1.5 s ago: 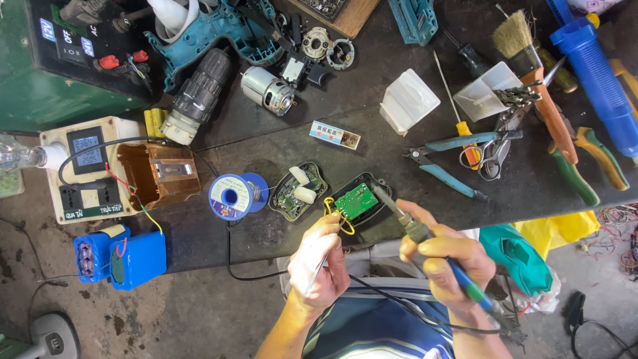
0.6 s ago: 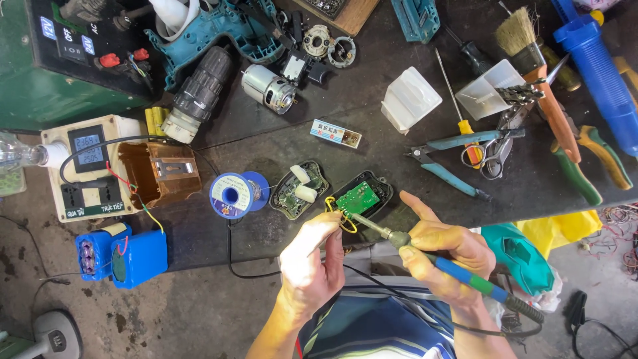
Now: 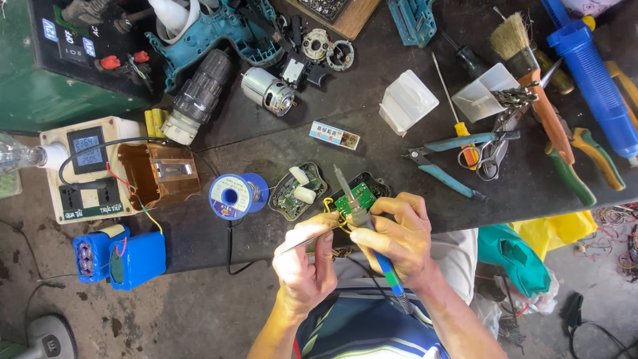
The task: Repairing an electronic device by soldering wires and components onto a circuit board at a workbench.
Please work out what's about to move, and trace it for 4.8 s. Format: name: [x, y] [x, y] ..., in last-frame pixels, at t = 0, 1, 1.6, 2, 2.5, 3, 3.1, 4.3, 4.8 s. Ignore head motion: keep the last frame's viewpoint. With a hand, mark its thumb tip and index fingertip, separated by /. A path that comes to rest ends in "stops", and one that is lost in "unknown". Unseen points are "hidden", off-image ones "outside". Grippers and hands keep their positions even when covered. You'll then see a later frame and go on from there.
soldering iron with blue and green handle: [371, 237] [370, 231] [413, 242] [433, 260] [431, 259] [386, 249] [383, 246] [427, 243] [392, 229]
metal tweezers: [307, 240] [302, 243] [303, 246] [318, 245] [322, 231] [313, 231] [312, 232] [312, 231] [320, 241]
left hand: [327, 236]/[326, 224] [322, 237]/[320, 224] [322, 236]/[322, 227] [332, 237]/[331, 228] [331, 225]/[335, 218] [331, 225]/[336, 213] [331, 225]/[335, 213] [330, 227]/[335, 213] [339, 235]/[341, 222]
right hand: [361, 231]/[354, 234] [355, 218]/[358, 226] [405, 260]/[392, 236] [423, 261]/[429, 254] [411, 257]/[425, 251] [362, 241]/[372, 246] [360, 233]/[368, 242] [398, 238]/[417, 241] [368, 216]/[384, 224]

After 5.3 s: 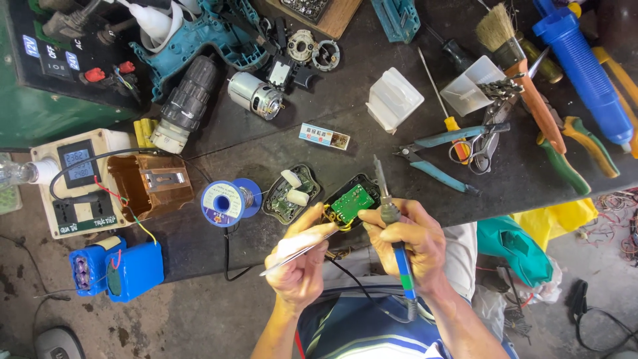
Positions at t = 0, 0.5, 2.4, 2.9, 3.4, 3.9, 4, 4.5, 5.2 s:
soldering iron with blue and green handle: [395, 233] [401, 259] outside outside stops
metal tweezers: [297, 254] [301, 259] hidden hidden [351, 302] [356, 260] [365, 268] [353, 292] [405, 331]
pliers with green and yellow handles: [566, 142] [566, 142] [566, 142] [566, 142] [550, 150] [510, 297] [448, 300] [417, 283] [450, 317]
left hand: [323, 244]/[324, 234] [314, 267]/[310, 254] unknown
right hand: [366, 223]/[385, 233] [368, 261]/[396, 266] outside outside [525, 172]/[564, 164] [500, 318]/[481, 298] [442, 307]/[427, 288] [408, 295]/[405, 278] [434, 311]/[468, 325]

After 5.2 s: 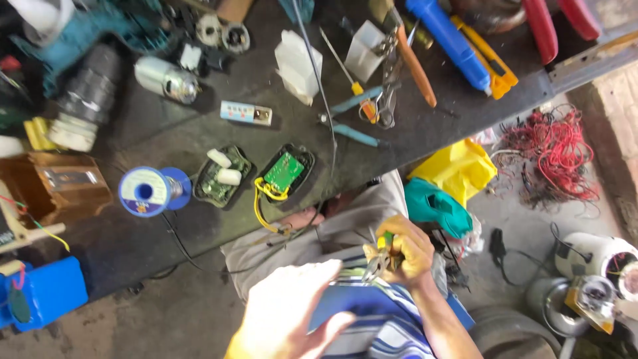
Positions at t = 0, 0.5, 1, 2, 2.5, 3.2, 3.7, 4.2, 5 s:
soldering iron with blue and green handle: [0, 0] [0, 0] [0, 0] [0, 0] [0, 0] [0, 0] [0, 0] [188, 90] [360, 172]
metal tweezers: [344, 271] [362, 287] [358, 281] [361, 274] [359, 274] [328, 260] [291, 288] [253, 315] [289, 237]
pliers with green and yellow handles: [382, 253] [382, 257] [375, 253] [377, 249] [375, 250] [478, 129] [476, 115] [473, 100] [473, 100]
left hand: [350, 315]/[338, 268] [380, 291]/[354, 271] [375, 288]/[356, 261] [366, 280]/[360, 258] [363, 277]/[358, 262] [329, 276]/[328, 259] unknown
right hand: [367, 249]/[397, 256] [372, 239]/[395, 256] [365, 246]/[389, 250] [367, 252]/[384, 250] [365, 252]/[385, 251] [463, 139]/[483, 140] outside unknown

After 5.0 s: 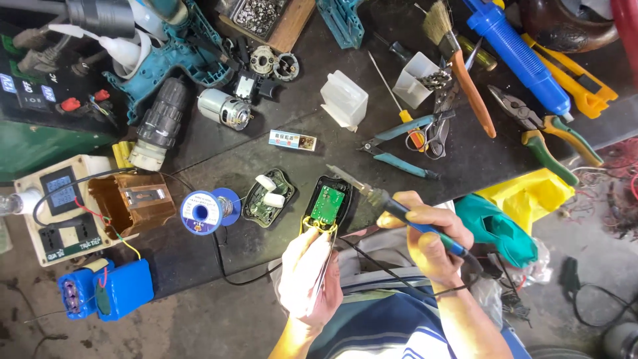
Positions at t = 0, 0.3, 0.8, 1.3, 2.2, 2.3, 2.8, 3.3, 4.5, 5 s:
soldering iron with blue and green handle: [399, 210] [389, 213] [389, 209] [388, 210] [399, 221] [398, 224] [398, 233] [398, 237] [387, 239] [385, 239]
metal tweezers: [322, 271] [326, 264] [330, 260] [331, 258] [304, 267] stops
left hand: [332, 258]/[324, 243] [334, 253]/[328, 239] [339, 251]/[329, 236] [338, 250]/[330, 237] [314, 255]/[311, 242] stops
right hand: [432, 244]/[414, 219] [421, 239]/[400, 219] [422, 235]/[400, 217] [421, 233]/[400, 215] [461, 229]/[400, 223] [430, 231]/[399, 227] [396, 235]/[387, 223] [386, 235]/[387, 229] [365, 239]/[363, 229] [364, 241]/[363, 229]

